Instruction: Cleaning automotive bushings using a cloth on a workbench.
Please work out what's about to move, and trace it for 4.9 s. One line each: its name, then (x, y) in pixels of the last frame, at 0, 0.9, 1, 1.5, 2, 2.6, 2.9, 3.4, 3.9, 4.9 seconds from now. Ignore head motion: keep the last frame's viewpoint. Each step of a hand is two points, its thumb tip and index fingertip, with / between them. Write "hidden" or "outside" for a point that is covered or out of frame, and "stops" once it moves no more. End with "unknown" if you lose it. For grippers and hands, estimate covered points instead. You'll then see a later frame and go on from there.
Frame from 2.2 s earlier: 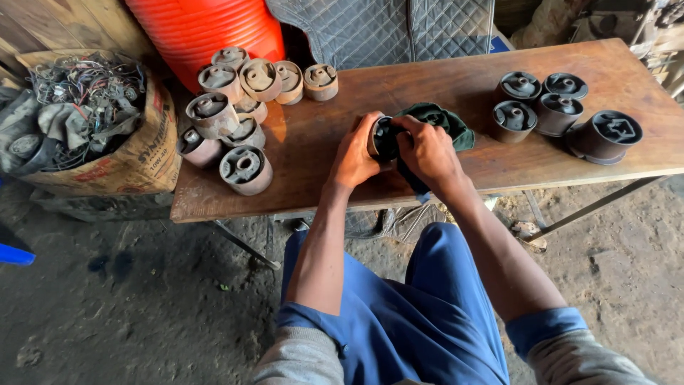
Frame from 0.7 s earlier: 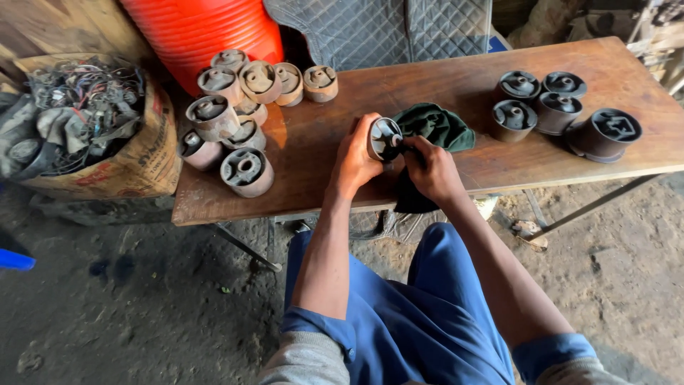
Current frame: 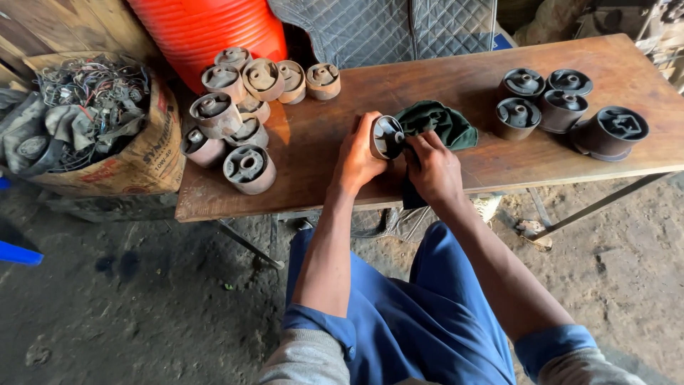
dark blue cloth: (413, 188) (401, 194) (403, 194) (393, 191) (397, 193) (380, 186) (390, 191) (395, 197) (378, 184) (396, 192)
left hand: (395, 161)/(384, 117) (373, 157)/(379, 114) (372, 158)/(380, 114) (371, 161)/(380, 115) (388, 158)/(378, 115) (374, 157)/(378, 113) (379, 169)/(378, 115) (384, 165)/(379, 114) (379, 152)/(378, 113) (372, 157)/(376, 115)
right hand: (406, 152)/(405, 143) (392, 161)/(391, 152) (394, 163)/(393, 154) (385, 157)/(382, 150) (396, 157)/(390, 155) (380, 152)/(378, 142) (384, 161)/(378, 154) (388, 165)/(385, 158) (383, 147)/(381, 136) (396, 157)/(384, 153)

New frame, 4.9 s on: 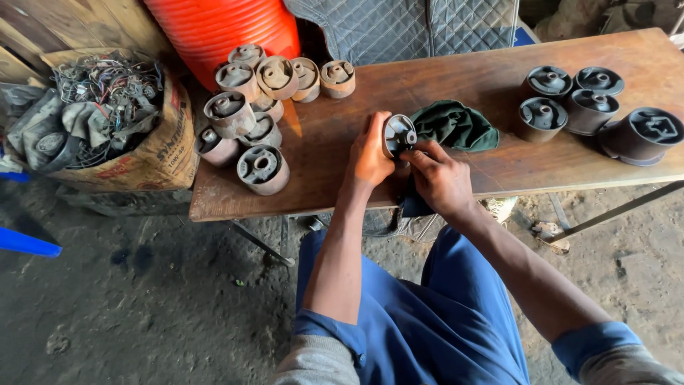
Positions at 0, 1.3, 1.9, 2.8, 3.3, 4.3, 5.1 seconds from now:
dark blue cloth: (413, 197) (400, 180) (400, 178) (399, 167) (409, 166) (394, 171) (387, 172)
left hand: (388, 160)/(393, 117) (393, 163)/(390, 116) (393, 145)/(391, 115) (398, 151)/(391, 117) (393, 154)/(391, 115) (386, 143)/(389, 117) (389, 133)/(390, 113)
right hand: (414, 161)/(401, 157) (403, 156)/(394, 142) (395, 147)/(392, 135) (396, 134)/(399, 134) (407, 131)/(412, 120) (388, 148)/(382, 132) (378, 153)/(384, 132)

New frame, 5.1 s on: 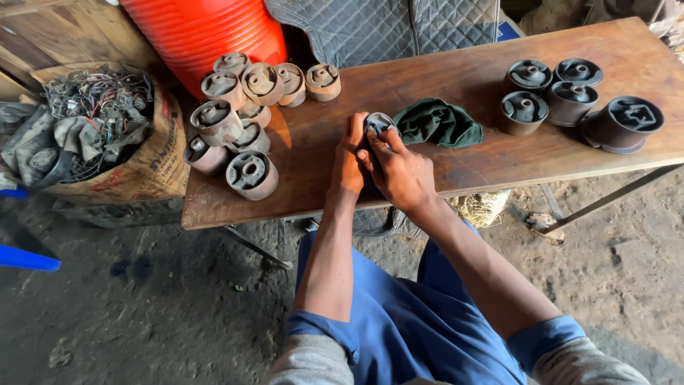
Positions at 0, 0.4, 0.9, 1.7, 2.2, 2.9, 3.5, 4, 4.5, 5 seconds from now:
dark metal bushing with rubber core: (377, 129) (378, 130) (376, 128) (379, 136) (379, 135) (378, 135) (377, 135) (377, 134) (361, 136) (369, 140)
dark blue cloth: (372, 174) (371, 176) (366, 174) (417, 187) (399, 176) (388, 184) (392, 179) (391, 187) (412, 172) (382, 184)
left hand: (372, 136)/(372, 116) (371, 133)/(369, 117) (371, 139)/(372, 116) (393, 157)/(375, 113) (384, 149)/(375, 118) (366, 154)/(369, 118) (369, 155)/(371, 118) (362, 148)/(369, 118) (381, 125)/(361, 120) (351, 117)/(357, 136)
right hand: (361, 156)/(368, 135) (357, 157)/(365, 134) (356, 148)/(366, 133) (420, 150)/(420, 132) (387, 147)/(395, 126) (384, 160)/(381, 138) (385, 140)/(397, 122) (386, 170)/(390, 150) (420, 133)/(414, 128) (371, 153)/(385, 138)

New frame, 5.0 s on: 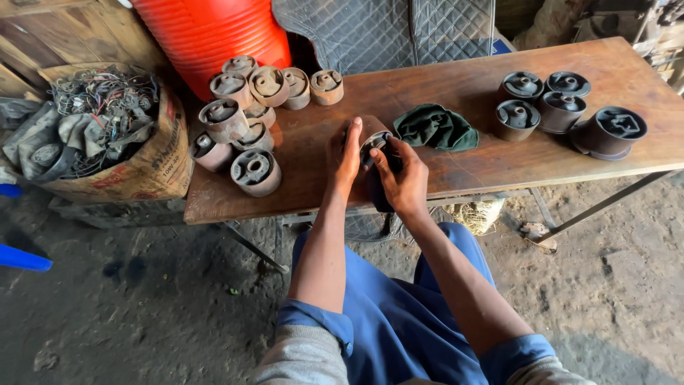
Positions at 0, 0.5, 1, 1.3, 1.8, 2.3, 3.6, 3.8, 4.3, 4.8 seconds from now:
dark metal bushing with rubber core: (371, 140) (375, 139) (375, 137) (377, 135) (376, 137) (381, 139) (565, 138) stops
dark blue cloth: (383, 182) (385, 173) (377, 178) (375, 181) (374, 188) (407, 189) (555, 184) (556, 187) (461, 201) (370, 149)
left hand: (355, 117)/(359, 136) (384, 123)/(370, 125) (368, 119)/(364, 134) (371, 125)/(366, 130) (372, 137)/(369, 120) (365, 120)/(369, 132) (439, 137)/(427, 105) (420, 143)/(406, 116) (399, 142)/(395, 142) (331, 130)/(321, 125)
right hand: (373, 151)/(387, 138) (380, 140)/(392, 129) (385, 145)/(382, 135) (383, 147)/(383, 122) (391, 162)/(387, 119) (385, 167)/(412, 129) (537, 143)/(591, 138) (537, 147)/(598, 142) (441, 157)/(448, 137) (378, 125)/(377, 112)

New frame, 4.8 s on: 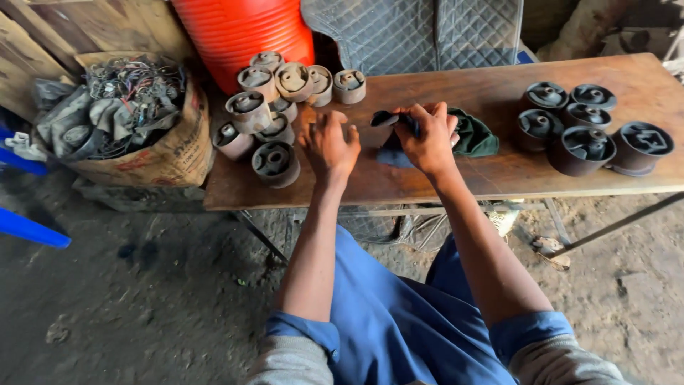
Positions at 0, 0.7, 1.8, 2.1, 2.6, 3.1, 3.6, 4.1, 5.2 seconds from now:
dark blue cloth: (394, 142) (449, 145) (486, 152) stops
dark green cloth: (468, 134) (468, 134) (463, 108) (455, 126) (448, 132) (453, 133) (470, 137) (470, 133) (438, 150)
dusty tan bushing: (294, 81) (294, 81) (380, 122) (387, 145) (374, 126) (376, 129) (367, 123) (376, 127) (394, 145)
left hand: (351, 129)/(342, 124) (292, 122)/(274, 111) (403, 142)/(377, 105) (399, 167)/(381, 115) (389, 144)/(364, 104) (391, 126)/(364, 114) (366, 112)/(368, 106) (375, 118)/(370, 115) (416, 164)/(394, 124)
right hand: (398, 127)/(398, 114) (465, 156)/(467, 141) (466, 97)/(476, 96) (478, 87)/(478, 86) (467, 101)/(464, 104) (482, 99)/(477, 104) (518, 98)/(511, 100) (515, 96)/(508, 98) (455, 143)/(455, 132)

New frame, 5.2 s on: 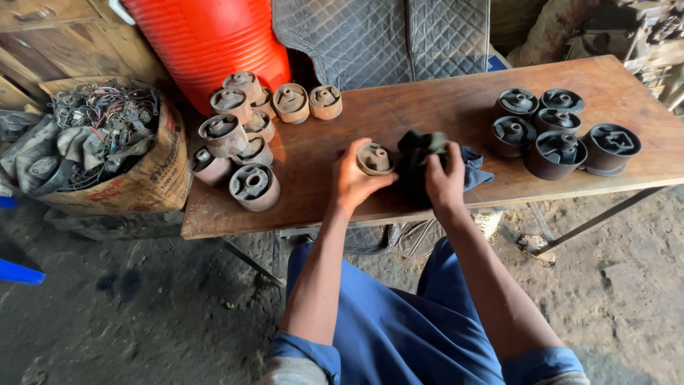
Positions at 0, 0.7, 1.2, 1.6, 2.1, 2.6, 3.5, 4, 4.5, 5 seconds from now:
dark green cloth: (418, 164) (412, 164) (382, 150) (377, 153) (383, 152) (375, 158) (405, 147) (371, 147) (385, 150) (402, 172)
left hand: (397, 179)/(372, 140) (404, 183)/(369, 130) (384, 165)/(372, 152) (385, 172)/(371, 154) (386, 175)/(365, 151) (383, 179)/(377, 167) (383, 168)/(366, 150) (367, 156)/(369, 153) (382, 160)/(366, 144) (386, 150)/(360, 135)
right hand: (433, 156)/(433, 145) (414, 150)/(410, 146) (373, 164)/(378, 150) (371, 150)/(376, 139) (374, 135)/(386, 152) (382, 190)/(379, 166) (413, 139)/(418, 123) (367, 157)/(373, 142) (374, 127)/(375, 141) (399, 143)/(394, 155)

